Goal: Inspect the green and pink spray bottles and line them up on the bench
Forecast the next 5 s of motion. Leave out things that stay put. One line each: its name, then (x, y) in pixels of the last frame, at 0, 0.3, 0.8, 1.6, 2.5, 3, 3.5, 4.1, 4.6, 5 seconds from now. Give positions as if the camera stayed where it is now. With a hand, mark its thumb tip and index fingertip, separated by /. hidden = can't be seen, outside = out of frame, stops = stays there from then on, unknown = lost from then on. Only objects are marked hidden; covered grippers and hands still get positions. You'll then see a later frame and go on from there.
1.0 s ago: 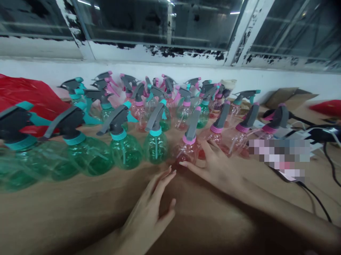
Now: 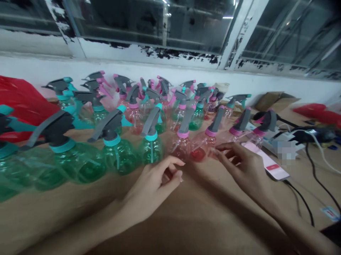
pink spray bottle with grey trigger head: (210, 136) (210, 136) (212, 141) (193, 187) (142, 191) (141, 191) (138, 188) stops
left hand: (180, 174)/(185, 169) (201, 164)/(203, 157) (201, 169)/(202, 169) (207, 193)/(199, 150) (153, 178)/(160, 175) (153, 181)/(164, 176) (151, 175)/(159, 171) (156, 175)/(163, 173) stops
right hand: (215, 152)/(215, 151) (211, 146)/(216, 131) (206, 150)/(210, 133) (177, 231)/(187, 183) (165, 223)/(159, 185) (169, 202)/(161, 186) (170, 201)/(162, 186) stops

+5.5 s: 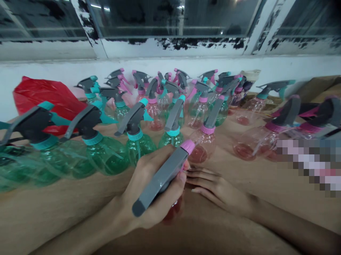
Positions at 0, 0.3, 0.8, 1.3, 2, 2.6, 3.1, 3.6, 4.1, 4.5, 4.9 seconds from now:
left hand: (182, 173)/(190, 173) (181, 173)/(193, 170) (181, 174)/(194, 172) (182, 172)/(194, 170) (184, 173)/(189, 171) (184, 172)/(193, 165) (184, 171)/(192, 165) (184, 171)/(195, 166) (186, 171)/(190, 174) (184, 170)/(193, 166) (184, 172)/(194, 166)
right hand: (194, 192)/(182, 183) (194, 202)/(183, 182) (193, 199)/(184, 182) stops

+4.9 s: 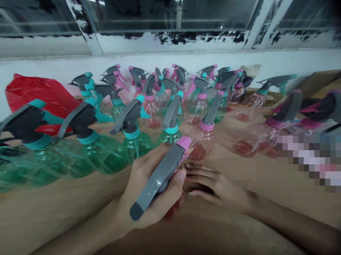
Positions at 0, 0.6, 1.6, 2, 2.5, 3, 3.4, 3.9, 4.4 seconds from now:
pink spray bottle with grey trigger head: (165, 185) (166, 185) (167, 185) (169, 181) (170, 182) (170, 181) (232, 189) (283, 172) (244, 134)
left hand: (182, 170)/(192, 165) (183, 171)/(195, 164) (183, 171)/(190, 173) (189, 168)/(189, 163) (185, 169)/(192, 159) (187, 170)/(185, 168) (267, 187)/(253, 156) (319, 195)/(288, 132) (221, 175)/(227, 174)

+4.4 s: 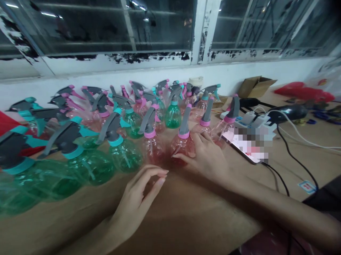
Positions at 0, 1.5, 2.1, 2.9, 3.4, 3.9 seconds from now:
pink spray bottle with grey trigger head: (183, 140) (178, 132) stops
pink spray bottle with grey trigger head: (204, 126) (203, 127) (205, 165) (106, 211) (113, 207) (124, 202)
left hand: (161, 179)/(166, 177) (192, 187)/(184, 158) (186, 194)/(179, 160) (122, 216)/(115, 171) (131, 201)/(132, 169) unknown
right hand: (177, 154)/(187, 138) (198, 135)/(206, 121) (195, 184)/(204, 157) outside/(130, 184) (132, 247)/(130, 193) (135, 243)/(131, 191)

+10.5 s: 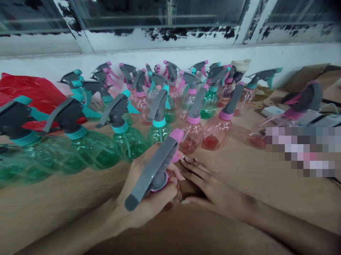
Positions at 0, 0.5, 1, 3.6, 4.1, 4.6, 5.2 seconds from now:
left hand: (171, 180)/(181, 181) (172, 181)/(185, 173) (175, 178)/(183, 168) unknown

